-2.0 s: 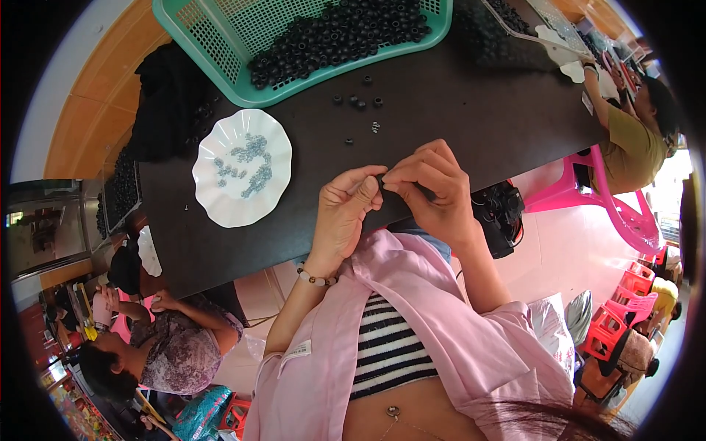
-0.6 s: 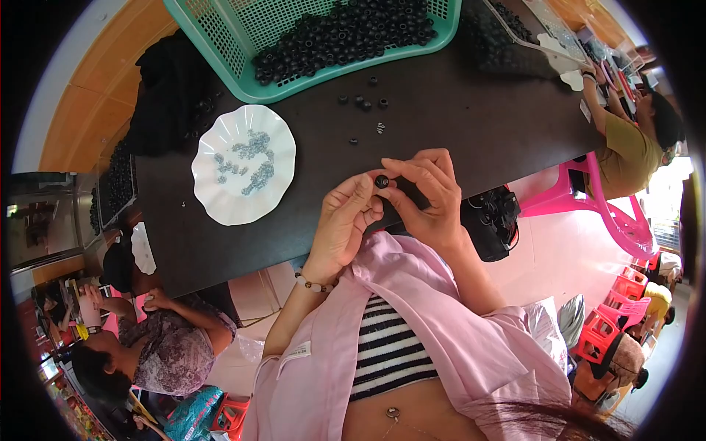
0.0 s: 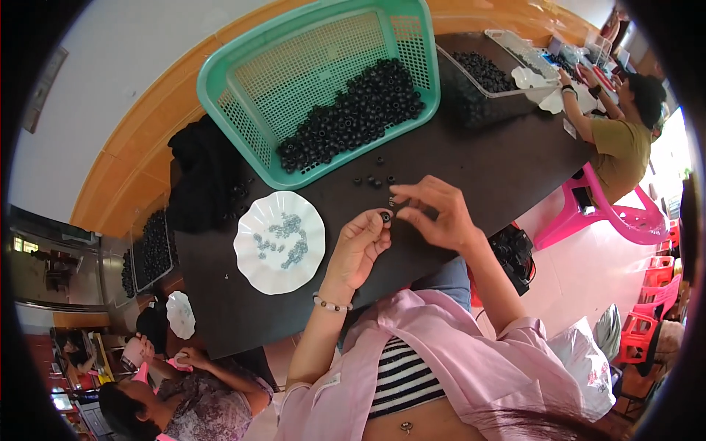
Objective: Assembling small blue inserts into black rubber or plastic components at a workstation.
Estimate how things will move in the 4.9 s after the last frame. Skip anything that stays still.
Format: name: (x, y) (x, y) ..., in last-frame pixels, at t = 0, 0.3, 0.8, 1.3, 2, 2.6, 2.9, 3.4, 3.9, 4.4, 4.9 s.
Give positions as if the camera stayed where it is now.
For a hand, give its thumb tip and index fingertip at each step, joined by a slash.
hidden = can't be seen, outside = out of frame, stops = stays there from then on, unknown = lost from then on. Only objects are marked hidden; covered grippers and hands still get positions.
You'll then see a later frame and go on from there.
black round plastic shell: (385, 217) (378, 209) (359, 201) (360, 198) (359, 197) (367, 200) (371, 202) (371, 203) (374, 205) (396, 233) (408, 276)
small black plastic plunger: hidden hidden hidden hidden (376, 185) (381, 197) (380, 200) (378, 202) (379, 205) (403, 235) (414, 277)
left hand: (376, 216)/(389, 214) (366, 206)/(379, 207) (348, 203)/(363, 203) (348, 202)/(362, 197) (348, 199)/(362, 193) (356, 205)/(367, 197) (359, 206)/(371, 199) (360, 206)/(372, 202) (364, 207)/(374, 204) (387, 232)/(398, 234) (407, 278)/(408, 275)
right hand: (403, 216)/(397, 191) (393, 164)/(387, 151) (324, 159)/(314, 158) (317, 160)/(312, 159) (382, 184)/(376, 177) (386, 198)/(383, 189) (386, 203)/(382, 193) (384, 207)/(379, 195) (386, 211)/(379, 198) (404, 247)/(385, 223) (417, 291)/(395, 265)

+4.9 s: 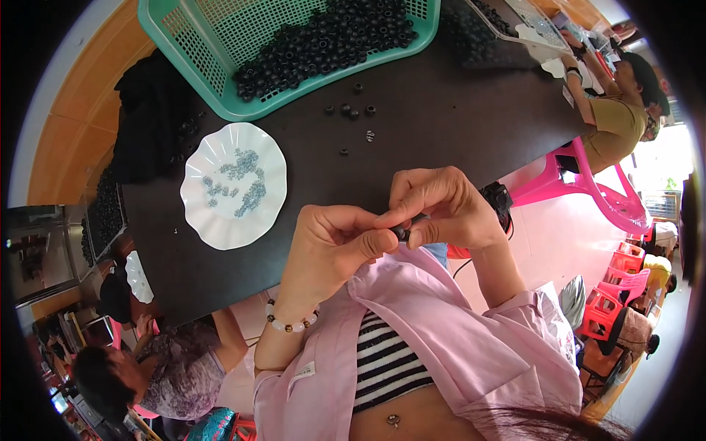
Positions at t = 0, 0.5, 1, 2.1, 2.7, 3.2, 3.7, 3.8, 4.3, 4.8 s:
black round plastic shell: (397, 233) (410, 285) (393, 224) hidden hidden hidden hidden hidden hidden hidden
small black plastic plunger: (405, 235) (416, 286) (401, 225) hidden hidden hidden hidden hidden hidden hidden
black round plastic shell: (371, 110) (371, 110) (371, 110) (371, 110) (371, 110) (365, 146) (357, 193) (354, 193) (324, 191) (326, 199)
left hand: (395, 235)/(394, 230) (411, 293)/(404, 284) (387, 225)/(392, 222) (333, 197)/(340, 188) (333, 198)/(340, 189) (330, 193)/(343, 183) (342, 196)/(368, 191) (339, 197)/(362, 190) (312, 192)/(326, 194) (312, 203)/(326, 199)
right hand: (410, 254)/(382, 218) (412, 299)/(407, 282) (410, 237)/(377, 211) (515, 11)/(518, 0) (382, 111)/(372, 95) (372, 151)/(369, 140) (363, 205)/(358, 186) (360, 206)/(353, 186) (323, 130)/(315, 120) (277, 85)/(271, 85)

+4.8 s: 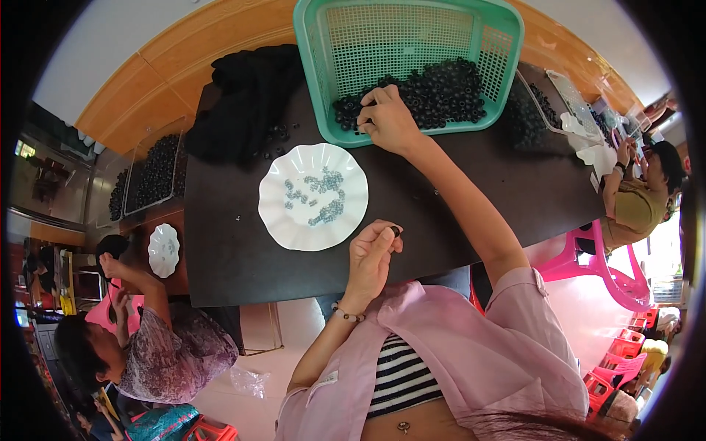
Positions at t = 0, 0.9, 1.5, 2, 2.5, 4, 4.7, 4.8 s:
black round plastic shell: (395, 230) (393, 225) (394, 225) (397, 221) (408, 224) stops
small black plastic plunger: hidden (412, 157) (418, 189) (419, 204) (420, 218) hidden hidden hidden
small metal spring: hidden hidden hidden hidden hidden (436, 190) (436, 200) (433, 206)
left hand: (385, 230)/(396, 231) (382, 225)/(396, 228) (383, 224)/(396, 224) (385, 220)/(398, 219) (394, 224)/(408, 225) stops
right hand: (368, 124)/(363, 123) (423, 151)/(409, 152) (428, 180)/(415, 184) (429, 197)/(421, 196) (427, 216)/(423, 214) (442, 193)/(443, 186) (446, 202)/(443, 195) (442, 209)/(440, 202)

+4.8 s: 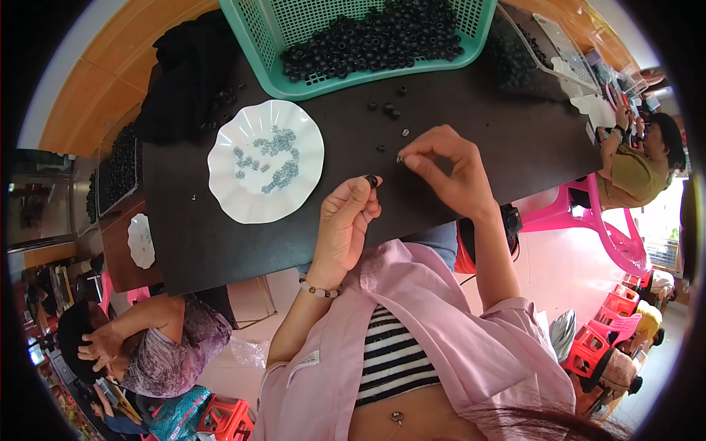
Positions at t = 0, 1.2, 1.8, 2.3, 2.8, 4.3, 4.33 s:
black round plastic shell: (372, 181) (373, 183) (385, 185) (382, 187) (382, 188) (391, 219) (393, 219)
small black plastic plunger: hidden (403, 173) (398, 182) (391, 186) (389, 187) (400, 222) (400, 222)
small metal spring: (399, 159) (374, 183) (385, 183) hidden hidden hidden hidden
left hand: (359, 180)/(375, 181) (360, 184)/(378, 183) (370, 182)/(385, 189) (370, 187)/(381, 192) (371, 190)/(379, 192) (386, 220)/(391, 218) (386, 220)/(391, 217)
right hand: (413, 160)/(410, 153) (409, 173)/(406, 165) (408, 179)/(397, 175) (398, 184)/(392, 180) (395, 188)/(388, 178) (408, 237)/(377, 210) (406, 238)/(375, 210)

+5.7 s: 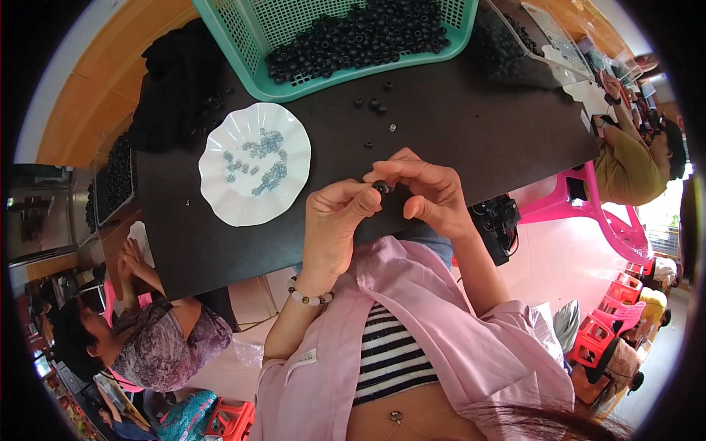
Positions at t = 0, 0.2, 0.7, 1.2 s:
black round plastic shell: (381, 189) (385, 188) (406, 193) (501, 133)
left hand: (373, 196)/(379, 195) (378, 196)/(381, 195) (398, 198)/(401, 197) (370, 173)/(367, 199)
right hand: (414, 213)/(381, 166) (409, 217)/(381, 168) (417, 204)/(391, 188) (495, 148)/(501, 122)

